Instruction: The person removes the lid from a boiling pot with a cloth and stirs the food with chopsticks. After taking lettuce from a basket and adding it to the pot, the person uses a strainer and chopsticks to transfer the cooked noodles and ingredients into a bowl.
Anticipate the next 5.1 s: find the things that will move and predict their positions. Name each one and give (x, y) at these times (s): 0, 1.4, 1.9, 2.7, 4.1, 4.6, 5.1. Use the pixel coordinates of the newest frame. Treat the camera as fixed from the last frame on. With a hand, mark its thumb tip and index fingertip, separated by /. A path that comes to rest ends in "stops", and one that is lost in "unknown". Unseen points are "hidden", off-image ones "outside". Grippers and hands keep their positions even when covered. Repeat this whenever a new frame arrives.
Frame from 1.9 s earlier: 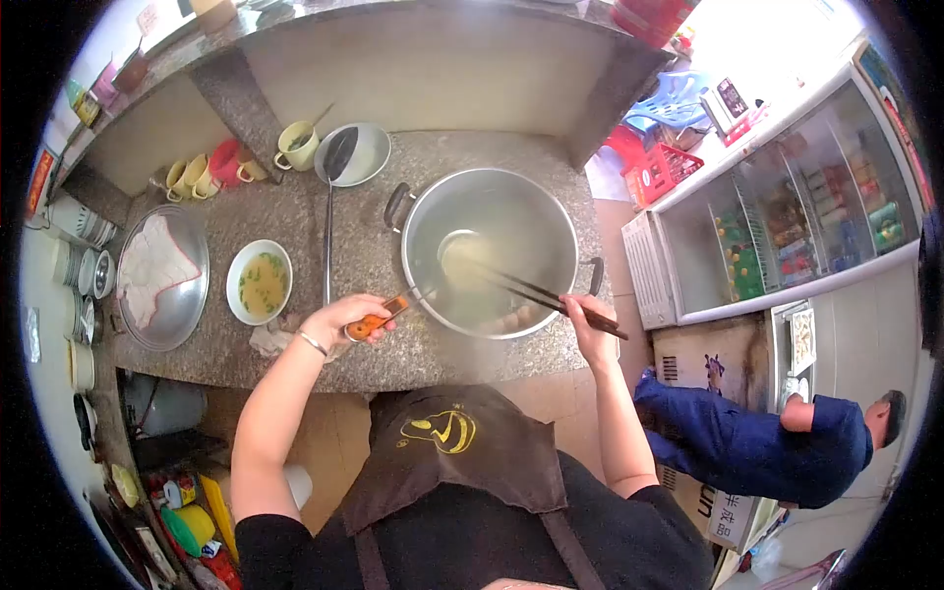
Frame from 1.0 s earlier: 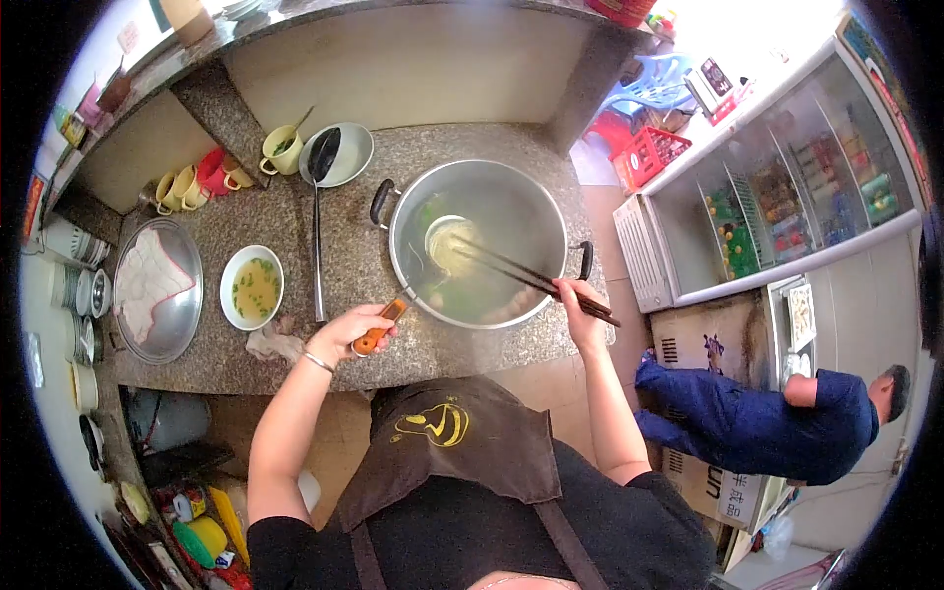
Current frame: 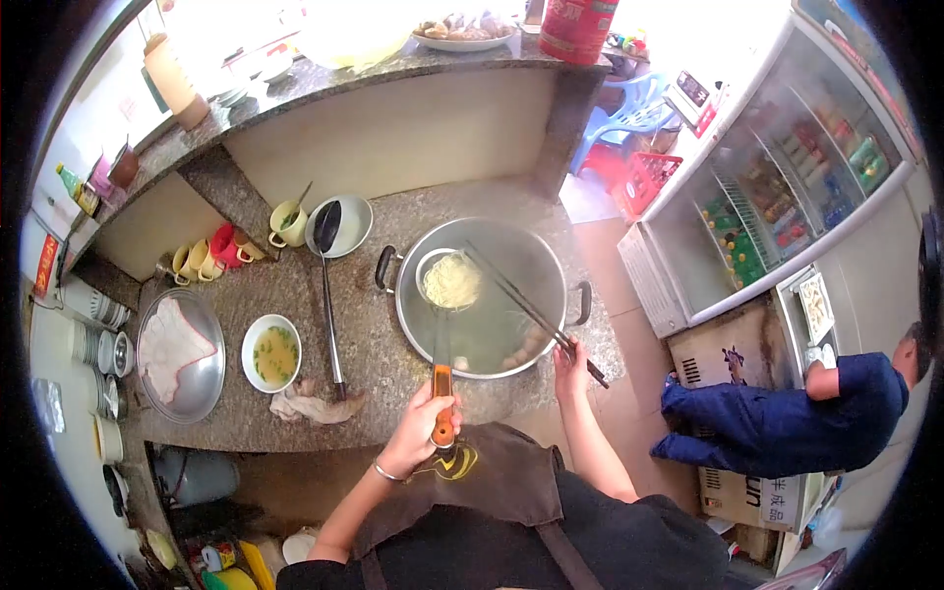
wire strainer with orange handle: (444, 313) (440, 336) (438, 327) (307, 369) (265, 345) (412, 288) (422, 306)
pair of long dark chopsticks: (537, 316) (595, 318) (591, 311) (457, 295) (514, 314) (540, 270) (542, 330)
large clump of yellow noodles: (450, 280) (462, 293) (457, 288) (339, 304) (273, 353) stops
left hand: (450, 400)/(451, 377) (399, 455)/(406, 427) (421, 422)/(425, 408) (334, 501)/(325, 468) (289, 487)/(264, 457) (389, 378)/(378, 351) (407, 380)/(397, 356)
right hand: (582, 344)/(573, 340) (671, 337)/(658, 337) (673, 330)/(661, 327) (552, 277)/(543, 278) (529, 300)/(524, 305) (543, 265)/(544, 268) (542, 323)/(540, 323)

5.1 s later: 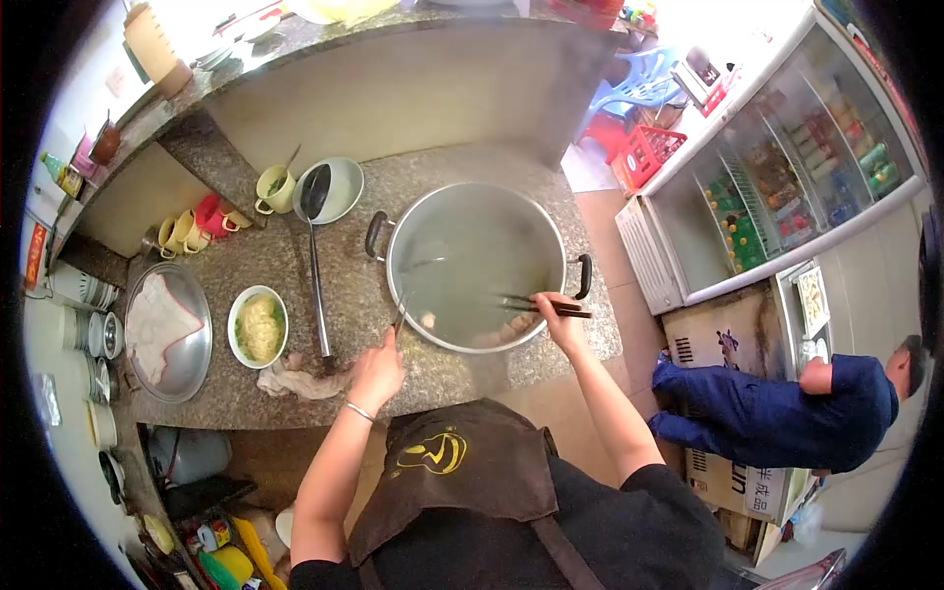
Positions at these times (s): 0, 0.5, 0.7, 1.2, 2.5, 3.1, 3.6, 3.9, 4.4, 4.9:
wire strainer with orange handle: (415, 277) (419, 285) (407, 286) (438, 300) (422, 299) (436, 290) (449, 313) (420, 294) (433, 304) (425, 301)
pair of long dark chopsticks: (541, 305) (551, 259) (522, 293) (545, 294) (555, 315) (591, 314) (583, 298) (555, 316) (565, 306) (532, 314)
small clump of yellow noodles: hidden hidden hidden hidden (440, 270) (461, 272) (474, 293) (440, 271) (458, 295) (445, 285)
left hand: (397, 356)/(387, 330) (388, 352)/(395, 344) (390, 365)/(383, 342) (396, 360)/(402, 351) (391, 368)/(387, 338) (398, 364)/(403, 350) (395, 375)/(404, 365) (391, 371)/(393, 360) (378, 364)/(390, 355) (387, 372)/(393, 353)
right hand: (541, 299)/(539, 298) (550, 257)/(551, 253) (523, 290)/(524, 286) (563, 290)/(559, 288) (565, 310)/(562, 308) (587, 307)/(585, 306) (602, 296)/(594, 294) (561, 313)/(561, 309) (590, 307)/(582, 304) (553, 319)/(549, 316)

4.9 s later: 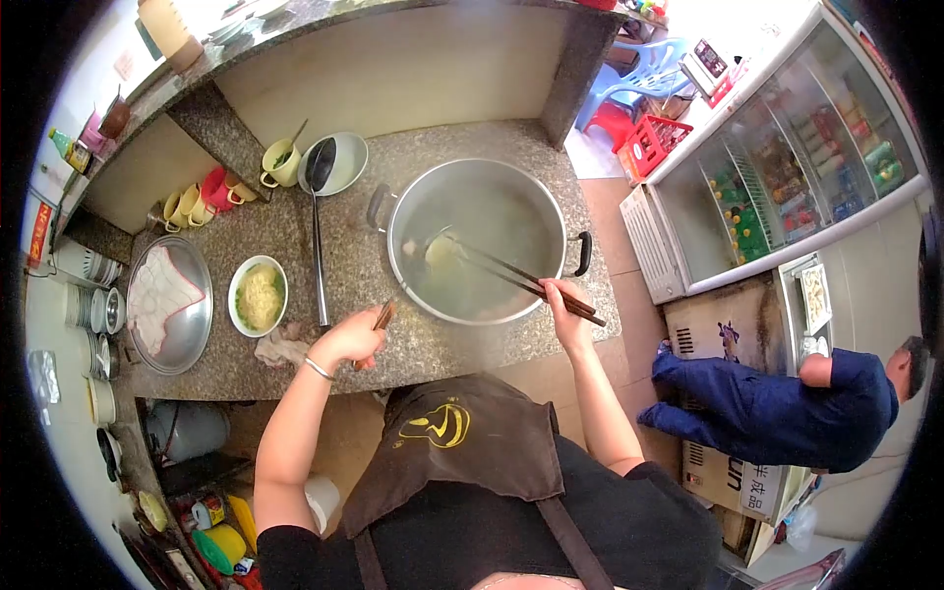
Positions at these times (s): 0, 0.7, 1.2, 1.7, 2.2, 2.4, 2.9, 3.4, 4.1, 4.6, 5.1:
wire strainer with orange handle: (422, 265) (407, 256) (424, 243) (407, 239) (423, 259) (410, 244) (398, 227) (395, 222) (414, 256) (407, 277) (374, 291)
pair of long dark chopsticks: (528, 282) (545, 301) (552, 305) (542, 274) (550, 263) (550, 256) (546, 265) (511, 230) (585, 265) (583, 266) (541, 234)
small clump of yellow noodles: (443, 251) (430, 234) (448, 225) (426, 215) (445, 236) (430, 220) (418, 193) (408, 192) (433, 231) (420, 244) (390, 252)
left hand: (381, 335)/(388, 317) (371, 315)/(378, 301) (372, 300)/(381, 292) (377, 308)/(382, 288) (384, 316)/(393, 306) (380, 309)/(388, 302) (370, 318)/(379, 299) (372, 311)/(377, 288) (383, 324)/(394, 310) (382, 368)/(389, 343) (357, 397)/(359, 367)
right hand: (549, 287)/(546, 285) (545, 294)/(543, 294) (549, 295)/(548, 297) (544, 268)/(544, 264) (581, 271)/(577, 268) (601, 269)/(590, 266) (592, 273)/(584, 271) (514, 230)/(516, 227) (585, 256)/(579, 254) (613, 267)/(603, 263) (605, 249)/(595, 244)

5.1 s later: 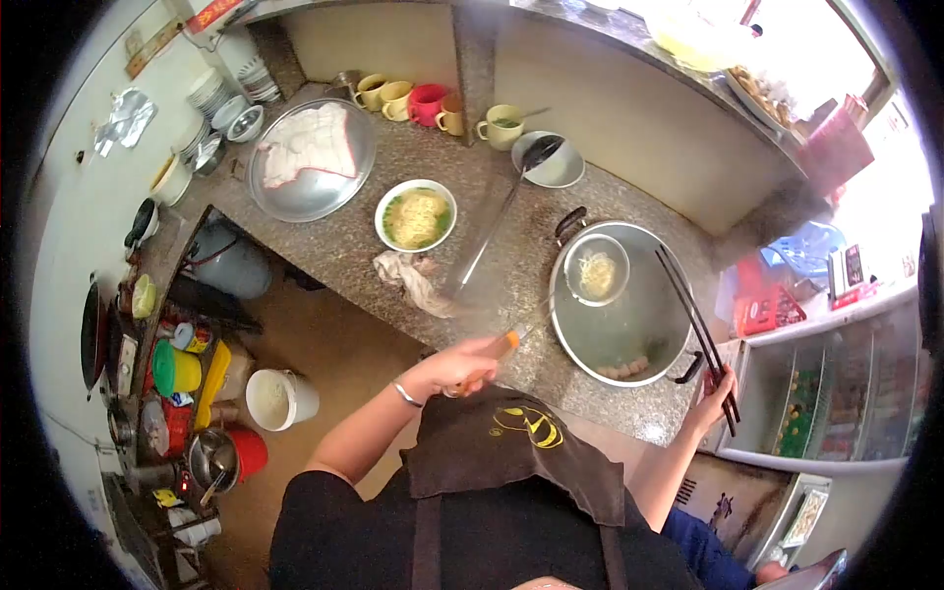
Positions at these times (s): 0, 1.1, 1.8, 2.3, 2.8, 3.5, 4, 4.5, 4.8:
wire strainer with orange handle: (571, 294) (386, 210) (645, 332) (631, 298) (672, 357) (604, 343) (647, 317) (632, 320) (604, 325)
pair of long dark chopsticks: (698, 335) (498, 273) stops
small clump of yellow noodles: (596, 273) (427, 208) hidden hidden hidden hidden hidden hidden hidden
bunch of meatballs: (625, 367) (625, 367) (625, 367) (625, 367) (625, 367) (570, 320) (621, 288) (624, 289) (608, 296)
left hand: (494, 366)/(506, 343) (366, 355)/(354, 317) (512, 370)/(514, 366) (490, 382)/(493, 371) (474, 370)/(475, 360) (470, 369)/(470, 357) (488, 367)/(486, 354) (439, 358)/(439, 344) (396, 365)/(399, 352)
right hand: (732, 375)/(725, 367) (518, 339)/(506, 314) (619, 361)/(618, 356) (635, 363)/(632, 368) (706, 405)/(705, 390) (643, 406)/(624, 406) (642, 404)/(639, 407) (615, 398)/(611, 397) (576, 393)/(576, 389)

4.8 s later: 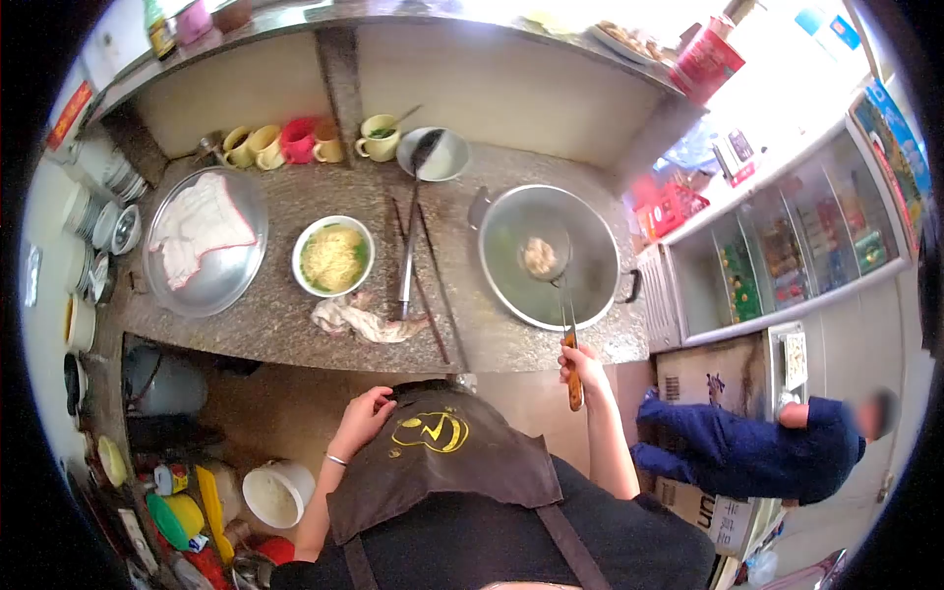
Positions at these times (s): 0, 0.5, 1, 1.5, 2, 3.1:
wire strainer with orange handle: (558, 283) (371, 265) (345, 260) (515, 240) (569, 259) (583, 300)
bunch of meatballs: (540, 257) (359, 235) (333, 253) stops
left hand: (392, 405)/(387, 392) (348, 427)/(344, 416) (335, 435)/(331, 426) (353, 426)/(349, 415) (393, 404)/(388, 394) (462, 373)/(456, 366)
right hand: (562, 349)/(559, 346) (423, 371)/(420, 352) (392, 362)/(399, 328) (495, 338)/(511, 320) (552, 293)/(552, 292) (620, 335)/(616, 338)

